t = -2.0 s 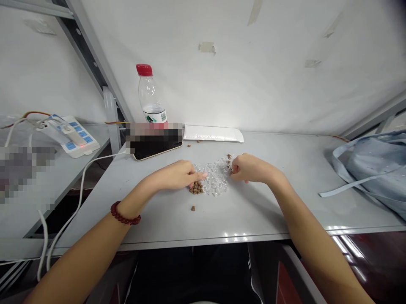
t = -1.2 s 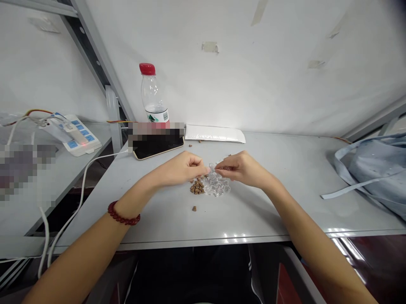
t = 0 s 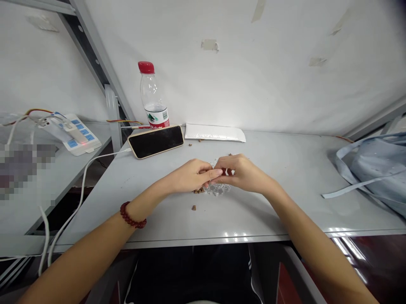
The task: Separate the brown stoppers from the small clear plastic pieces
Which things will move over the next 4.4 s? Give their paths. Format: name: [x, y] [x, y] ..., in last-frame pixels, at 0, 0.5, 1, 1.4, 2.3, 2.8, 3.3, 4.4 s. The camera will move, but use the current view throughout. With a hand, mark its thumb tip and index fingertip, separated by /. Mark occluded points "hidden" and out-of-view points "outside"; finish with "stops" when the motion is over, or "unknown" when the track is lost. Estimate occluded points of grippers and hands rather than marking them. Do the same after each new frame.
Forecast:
brown stopper: [221, 174] [212, 171] [204, 178] hidden hidden hidden hidden hidden
small clear plastic piece: hidden hidden hidden [236, 172] [216, 169] [228, 163] hidden hidden
left hand: [222, 173]/[208, 184] [215, 168]/[212, 172] [207, 180]/[200, 184] [208, 174]/[198, 180] [219, 168]/[208, 181] [207, 183]/[192, 193] [210, 175]/[190, 188] [217, 178]/[196, 185]
right hand: [213, 178]/[218, 180] [213, 175]/[215, 177] [232, 174]/[235, 177] [238, 173]/[240, 174] [217, 173]/[213, 172] [232, 166]/[230, 167] [243, 161]/[241, 162] [221, 178]/[219, 182]

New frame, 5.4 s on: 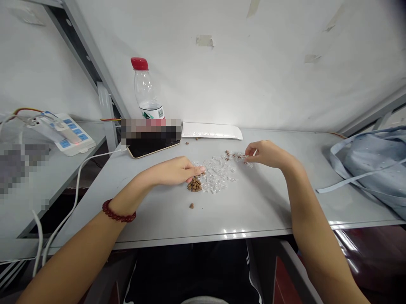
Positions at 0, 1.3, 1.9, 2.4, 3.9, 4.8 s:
left hand: [208, 172]/[186, 181] [207, 178]/[190, 188] [207, 170]/[188, 184] [210, 170]/[189, 183] [206, 178]/[188, 188] [210, 166]/[195, 180]
right hand: [248, 161]/[249, 160] [239, 171]/[241, 172] [241, 157]/[241, 156] [237, 160]/[237, 160] [242, 165]/[242, 167] [231, 159]/[231, 159]

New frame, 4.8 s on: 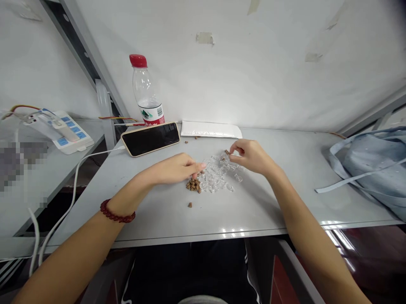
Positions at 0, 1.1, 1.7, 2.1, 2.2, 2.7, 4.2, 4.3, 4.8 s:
brown stopper: hidden hidden hidden [241, 152] [240, 150] [214, 162] hidden hidden hidden
left hand: [209, 165]/[194, 179] [201, 175]/[182, 186] [200, 169]/[183, 179] [202, 168]/[183, 180] [202, 167]/[182, 178] [215, 165]/[204, 176] [189, 168]/[186, 175] [189, 167]/[184, 175] [192, 165]/[182, 175]
right hand: [231, 159]/[230, 158] [239, 163]/[238, 165] [245, 156]/[244, 154] [244, 156]/[243, 156] [243, 153]/[242, 152] [215, 164]/[216, 164] [231, 156]/[231, 160] [233, 153]/[231, 155] [232, 153]/[227, 152]

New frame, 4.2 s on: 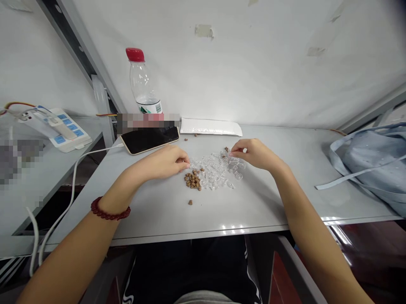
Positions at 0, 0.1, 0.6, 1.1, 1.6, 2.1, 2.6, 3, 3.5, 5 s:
brown stopper: [226, 149] [226, 149] [227, 150] [204, 158] [205, 163] [204, 164] [194, 175] hidden hidden hidden
left hand: [188, 165]/[186, 172] [189, 164]/[184, 172] [192, 163]/[182, 173] [207, 157]/[200, 169] [205, 163]/[195, 172] [205, 167]/[195, 173] [192, 178]/[187, 181] [186, 174]/[189, 173] [188, 171]/[187, 174] [192, 173]/[187, 178]
right hand: [231, 154]/[231, 158] [233, 150]/[231, 152] [232, 151]/[227, 150] [209, 162]/[204, 159] [207, 167]/[205, 166] [206, 170]/[202, 171] [219, 161]/[213, 162] [220, 160]/[212, 160] [229, 155]/[220, 154] [216, 166]/[213, 165]

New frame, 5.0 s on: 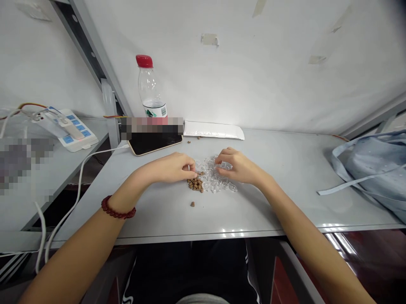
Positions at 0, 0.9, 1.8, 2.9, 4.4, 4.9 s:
left hand: [195, 175]/[190, 179] [195, 168]/[186, 177] [213, 164]/[207, 176] [199, 191]/[192, 192] [208, 165]/[208, 164] [209, 163]/[208, 165]
right hand: [218, 168]/[216, 168] [237, 161]/[234, 162] [216, 166]/[214, 166] [212, 180]/[210, 173] [210, 169]/[208, 166] [210, 169]/[205, 167]

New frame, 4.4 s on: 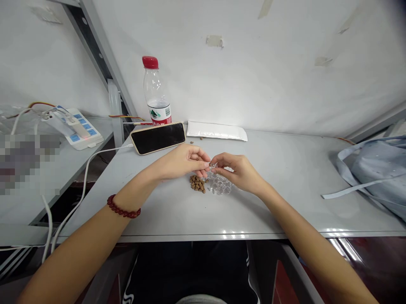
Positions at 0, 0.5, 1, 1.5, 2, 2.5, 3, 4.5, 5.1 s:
small clear plastic piece: [213, 166] [212, 166] [213, 166] [213, 166] [214, 169] [220, 158] hidden hidden hidden
left hand: [211, 165]/[211, 164] [212, 163]/[211, 165] [212, 163]/[211, 166] [213, 165]/[210, 166] [212, 167]/[208, 168] [210, 173]/[207, 178] [206, 182]/[205, 189] [210, 164]/[210, 164] [211, 163]/[210, 164]
right hand: [213, 169]/[211, 167] [213, 170]/[208, 168] [213, 169]/[209, 168] [213, 170]/[209, 167] [216, 169]/[211, 169] [222, 159]/[219, 157] [227, 155]/[227, 154] [222, 159]/[219, 160] [222, 161]/[214, 158]

